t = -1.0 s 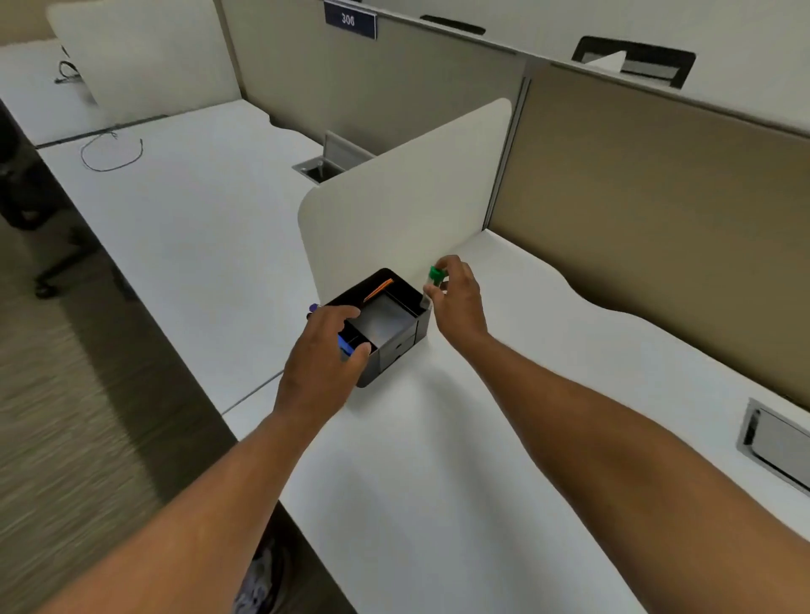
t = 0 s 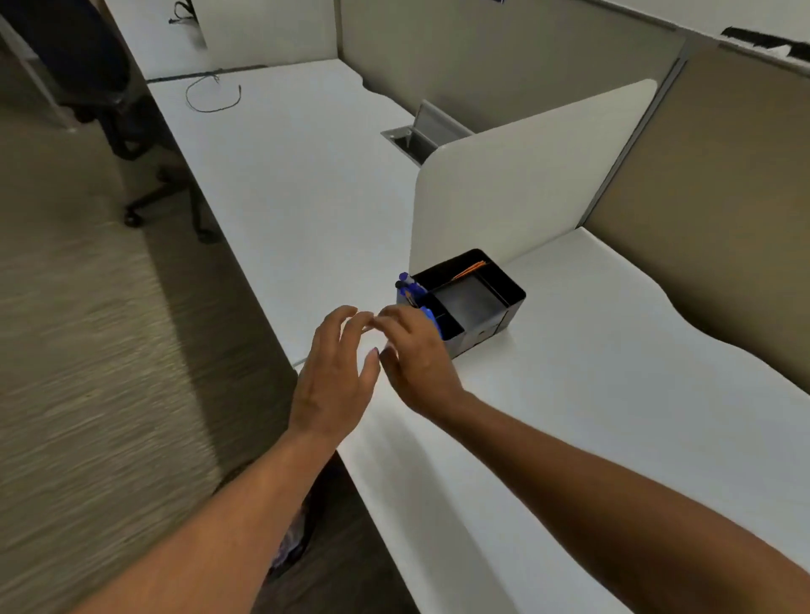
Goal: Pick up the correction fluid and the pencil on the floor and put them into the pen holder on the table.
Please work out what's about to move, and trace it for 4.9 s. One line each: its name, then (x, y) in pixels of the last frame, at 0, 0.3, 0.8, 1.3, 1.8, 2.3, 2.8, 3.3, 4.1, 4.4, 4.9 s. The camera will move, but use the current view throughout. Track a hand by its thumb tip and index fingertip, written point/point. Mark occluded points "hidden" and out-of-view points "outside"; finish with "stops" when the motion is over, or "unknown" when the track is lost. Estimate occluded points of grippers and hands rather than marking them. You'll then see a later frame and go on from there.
black and gold striped pencil: hidden outside outside outside outside outside outside (130, 512) (432, 310) (441, 273) (428, 261)
silver pencil with black end: hidden outside outside outside outside outside outside (120, 511) (439, 303) (462, 256) (461, 258)
left hand: (378, 351)/(370, 318) (209, 474)/(192, 438) outside outside outside outside outside (70, 541)/(94, 523) (446, 293)/(447, 289) (444, 244)/(443, 233) (425, 226)/(428, 218)
right hand: (388, 349)/(374, 324) (253, 476)/(238, 429) outside outside outside outside outside (85, 583)/(88, 563) (429, 308)/(441, 278) (444, 263)/(452, 246) (457, 247)/(453, 238)

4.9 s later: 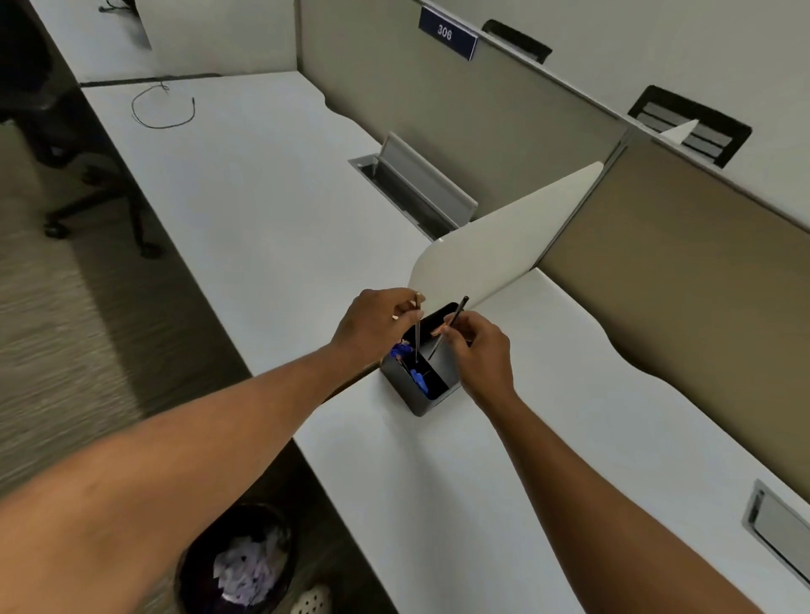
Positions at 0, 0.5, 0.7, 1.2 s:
black and gold striped pencil: (418, 333) (404, 349) (400, 353) (402, 361)
silver pencil with black end: (447, 329) (433, 336) (422, 340) (415, 353)
left hand: (419, 311)/(420, 300) (396, 353)/(391, 349) (392, 354)/(391, 340) (389, 358)/(393, 339)
right hand: (447, 328)/(443, 320) (435, 338)/(433, 331) (422, 339)/(421, 331) (429, 371)/(422, 345)

